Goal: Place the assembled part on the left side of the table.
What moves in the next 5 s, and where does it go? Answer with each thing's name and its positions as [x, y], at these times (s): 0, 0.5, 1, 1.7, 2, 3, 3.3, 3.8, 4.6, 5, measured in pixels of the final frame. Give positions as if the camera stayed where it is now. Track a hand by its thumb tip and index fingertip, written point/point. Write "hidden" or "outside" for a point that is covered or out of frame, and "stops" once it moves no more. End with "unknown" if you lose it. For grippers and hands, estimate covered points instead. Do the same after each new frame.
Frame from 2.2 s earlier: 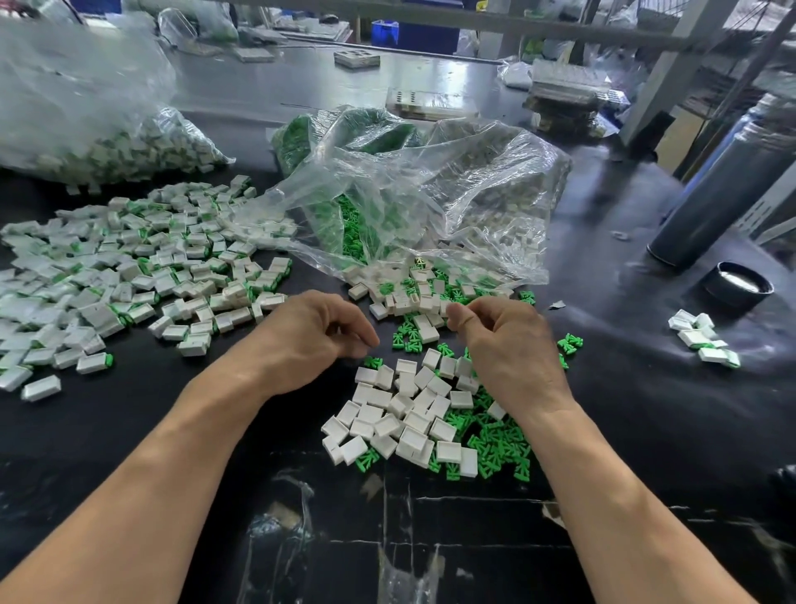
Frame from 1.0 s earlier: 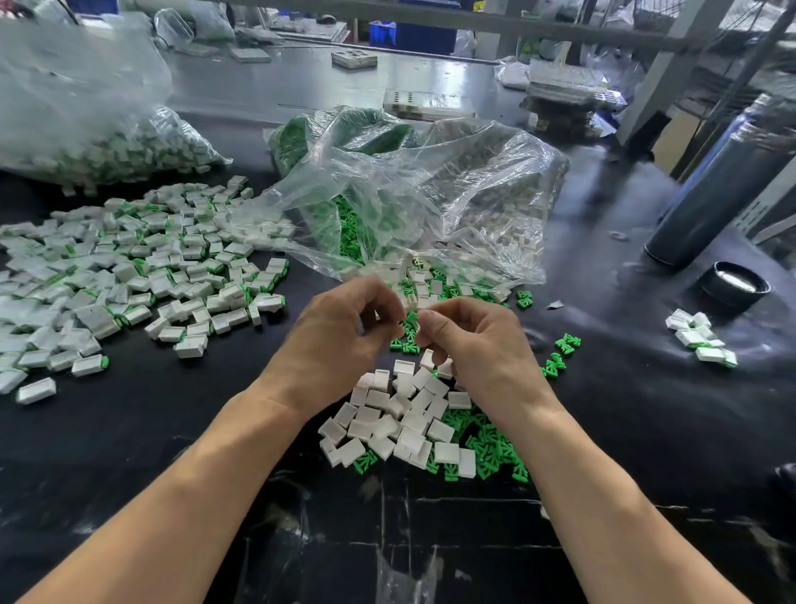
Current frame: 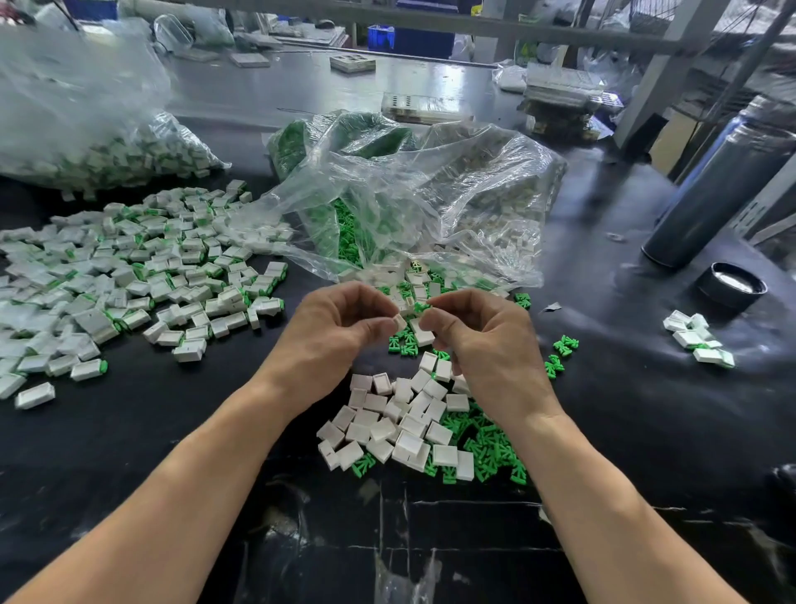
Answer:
white plastic housing: [399, 321] [400, 316] [403, 313] [401, 317] [402, 319] [412, 311] [433, 316] stops
green plastic clip: [418, 310] [409, 314] [411, 314] [410, 317] [409, 319] [425, 308] [442, 314] [444, 316] hidden hidden
left hand: [396, 327]/[396, 319] [400, 323]/[399, 312] [405, 314]/[406, 311] [401, 326]/[406, 326] [398, 328]/[405, 327] [414, 316]/[417, 311] [431, 325]/[432, 322] [434, 323]/[440, 323] [446, 320]/[447, 319] [446, 317]/[446, 320]
right hand: [424, 311]/[429, 307] [416, 313]/[417, 312] [418, 315]/[416, 315] [415, 323]/[414, 322] [415, 323]/[413, 324] [449, 276]/[406, 333] [451, 274]/[410, 353] [452, 279]/[414, 341] [456, 294]/[412, 340] [453, 297]/[424, 346]

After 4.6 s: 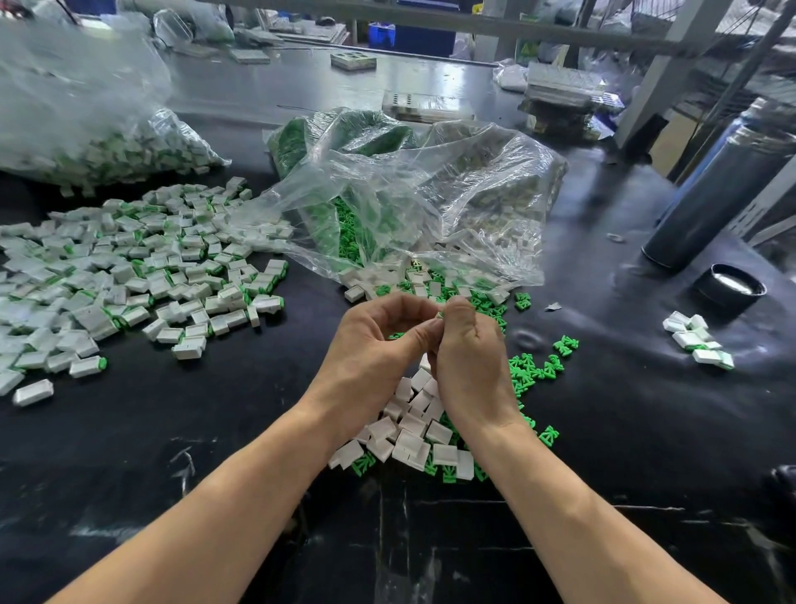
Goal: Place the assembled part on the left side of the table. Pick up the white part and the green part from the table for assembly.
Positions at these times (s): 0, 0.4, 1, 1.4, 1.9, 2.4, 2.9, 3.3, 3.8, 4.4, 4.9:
white plastic housing: [439, 316] [437, 315] [440, 311] [352, 301] [313, 305] [277, 308] stops
green plastic clip: hidden hidden hidden [359, 300] [268, 287] [270, 299] stops
white plastic housing: [427, 361] [427, 361] [427, 361] [427, 361] [427, 361] [427, 361] [433, 359] [435, 360] [388, 360] [394, 347] [400, 320]
green plastic clip: hidden hidden hidden [440, 351] [441, 351] hidden hidden hidden [448, 320] [448, 311] [412, 316]
left hand: [447, 319]/[448, 319] [447, 317]/[447, 320] [448, 314]/[446, 316] [360, 307]/[359, 299] [289, 288]/[278, 278] [408, 347]/[402, 352] [445, 366]/[451, 347] [429, 357]/[437, 356] [378, 328]/[390, 328] [396, 346]/[400, 344] [399, 324]/[402, 320]
right hand: [457, 293]/[412, 339] [454, 297]/[425, 345] [455, 281]/[405, 329] [456, 291]/[452, 308] [437, 328]/[444, 337] [436, 338]/[441, 344] [448, 313]/[451, 313] [451, 313]/[447, 311] [453, 314]/[447, 304] [449, 311]/[444, 298] [416, 316]/[414, 308]

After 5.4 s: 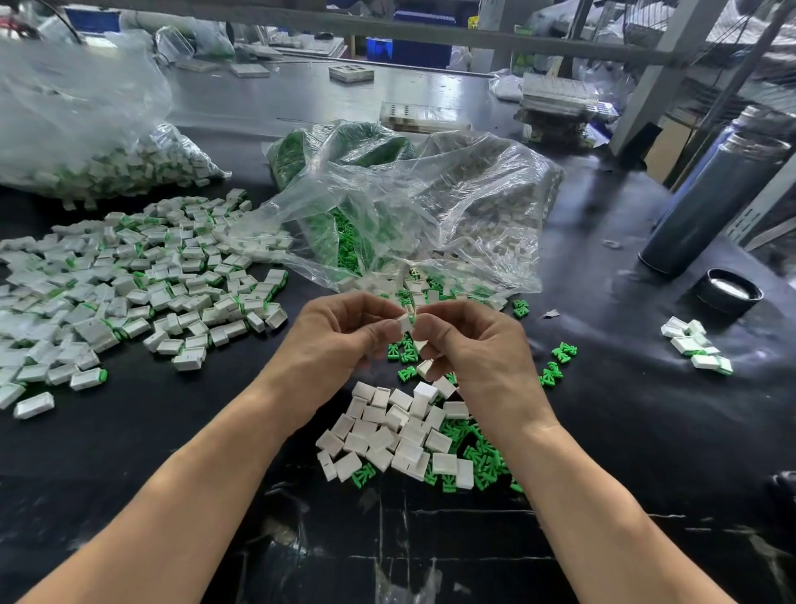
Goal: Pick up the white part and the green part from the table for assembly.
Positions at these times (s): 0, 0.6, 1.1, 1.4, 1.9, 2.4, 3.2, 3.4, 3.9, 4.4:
white plastic housing: [404, 324] [401, 323] [404, 325] [406, 315] [420, 320] [429, 318] [433, 324] [430, 323] [422, 319] [413, 314]
green plastic clip: [412, 320] [410, 323] [411, 324] [414, 314] [428, 320] [435, 317] hidden hidden hidden hidden
left hand: [398, 329]/[402, 324] [403, 329]/[406, 324] [403, 336]/[410, 326] [406, 320]/[410, 313] [418, 321]/[422, 318] [430, 332]/[434, 313] [439, 333]/[443, 318] [440, 332]/[444, 318] [438, 332]/[445, 315] [420, 325]/[422, 302]
right hand: [418, 320]/[418, 315] [415, 330]/[413, 328] [414, 332]/[410, 333] [430, 314]/[416, 322] [441, 288]/[400, 361] [447, 283]/[405, 362] [453, 297]/[401, 339] [454, 299]/[403, 336] [455, 300]/[408, 344] [425, 299]/[421, 322]

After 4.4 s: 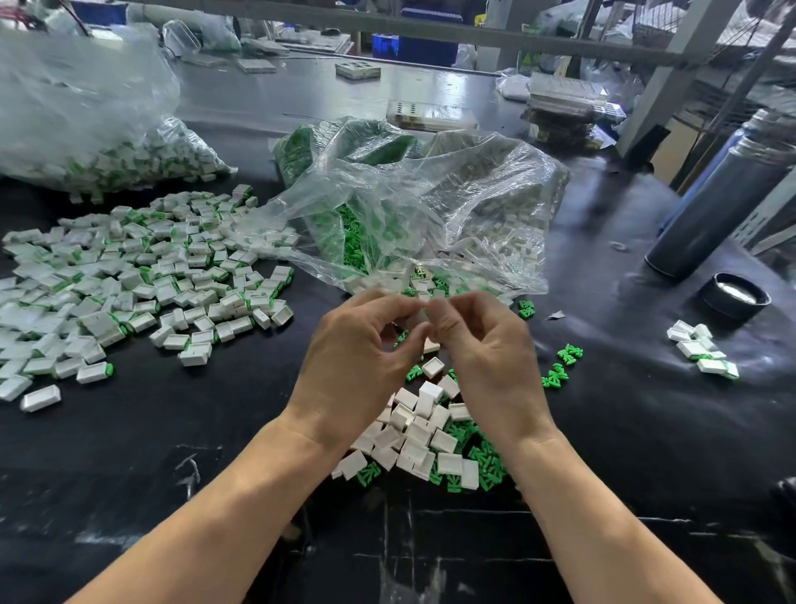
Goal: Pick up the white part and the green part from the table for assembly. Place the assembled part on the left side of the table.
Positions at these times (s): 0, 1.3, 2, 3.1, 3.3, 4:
white plastic housing: [422, 314] [285, 319] stops
white plastic housing: [433, 367] [433, 367] hidden [425, 323] [421, 322] [414, 329]
green plastic clip: [414, 371] [412, 375] [447, 319] [434, 314] [428, 319] [420, 329]
left hand: [427, 324]/[430, 302] [384, 335]/[395, 334] [426, 362]/[438, 361] [425, 328]/[417, 321] [425, 327]/[415, 321] [408, 338]/[417, 330]
right hand: [433, 298]/[429, 322] [401, 363]/[402, 359] [450, 318]/[449, 318] [439, 308]/[437, 311] [434, 313]/[433, 316] [425, 329]/[423, 329]

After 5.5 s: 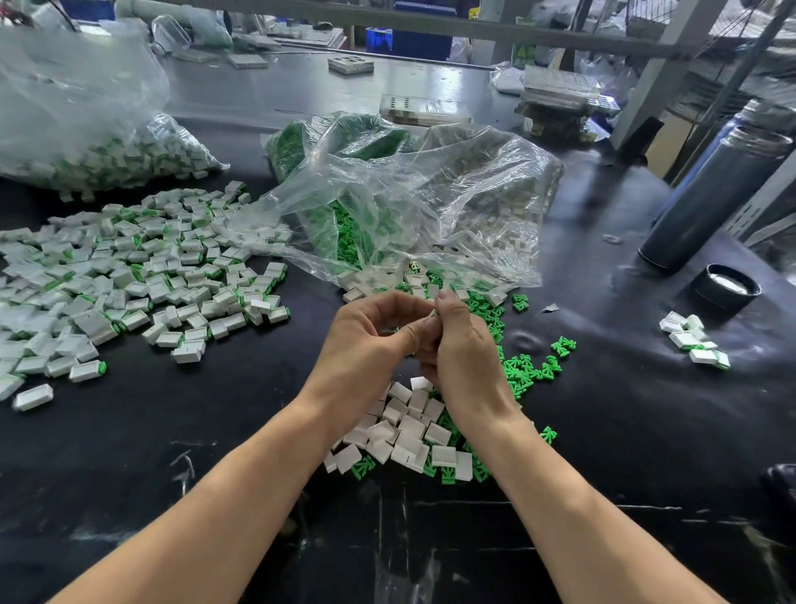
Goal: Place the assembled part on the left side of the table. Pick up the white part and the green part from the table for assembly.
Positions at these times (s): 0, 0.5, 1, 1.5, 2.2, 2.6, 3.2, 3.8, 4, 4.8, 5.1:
white plastic housing: [433, 314] [430, 317] [423, 312] [416, 307] [394, 310] [287, 301] [293, 293] stops
green plastic clip: hidden hidden hidden [425, 305] [408, 311] hidden hidden hidden hidden hidden hidden
white plastic housing: hidden hidden hidden hidden hidden [374, 316] [379, 324] [383, 333] [371, 332] [400, 318] [397, 315]
green plastic clip: hidden hidden hidden hidden [409, 348] [409, 348] [404, 347] hidden hidden [413, 311] [412, 311]
left hand: [436, 321]/[437, 323] [435, 323]/[438, 321] [435, 323]/[440, 321] [422, 314]/[420, 309] [389, 317]/[390, 307] [280, 293]/[278, 277] [382, 339]/[401, 337] [388, 329]/[377, 314] [388, 335]/[391, 327] [412, 330]/[410, 313] [408, 325]/[420, 311]
right hand: [442, 284]/[391, 303] [450, 296]/[398, 318] [451, 297]/[405, 327] [458, 269]/[416, 328] [428, 303]/[425, 312] [433, 325]/[429, 323] [401, 343]/[397, 338] [427, 318]/[419, 307] [431, 318]/[425, 305] [415, 315]/[418, 303] [420, 313]/[419, 300]

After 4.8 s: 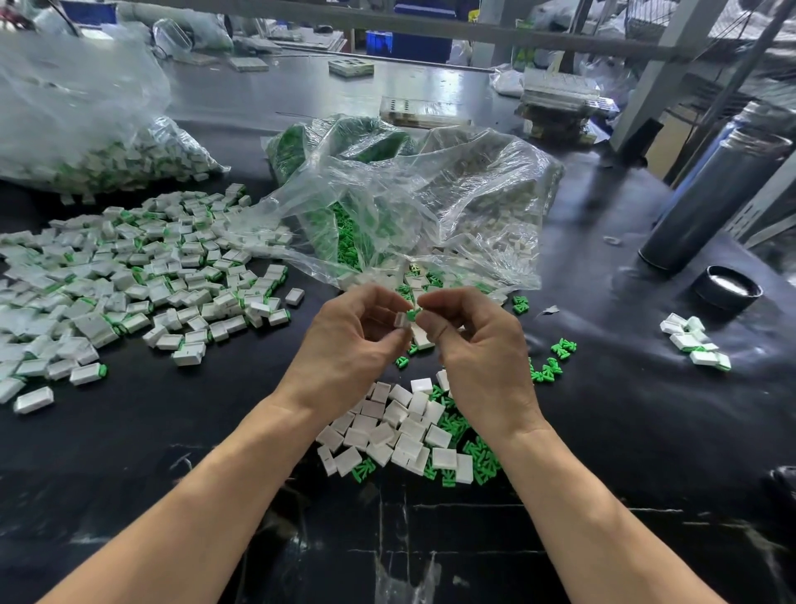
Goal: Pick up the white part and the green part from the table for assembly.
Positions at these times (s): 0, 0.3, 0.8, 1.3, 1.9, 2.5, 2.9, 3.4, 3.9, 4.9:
green plastic clip: [413, 314] [412, 313] [406, 318] [406, 319] [405, 320] [402, 331] [417, 311] [428, 306] [412, 310] [409, 324]
left hand: [412, 333]/[411, 315] [409, 327]/[421, 313] [398, 322]/[404, 313] [398, 328]/[406, 318] [400, 328]/[406, 324] [398, 338]/[405, 335] [402, 324]/[404, 317] [407, 325]/[407, 315] [407, 320]/[406, 314] [390, 332]/[410, 325]
right hand: [416, 317]/[418, 305] [420, 316]/[420, 303] [415, 322]/[412, 309] [411, 322]/[409, 313] [414, 325]/[410, 323] [415, 333]/[409, 332] [425, 315]/[422, 309] [425, 311]/[427, 294] [417, 316]/[420, 305] [417, 328]/[412, 325]

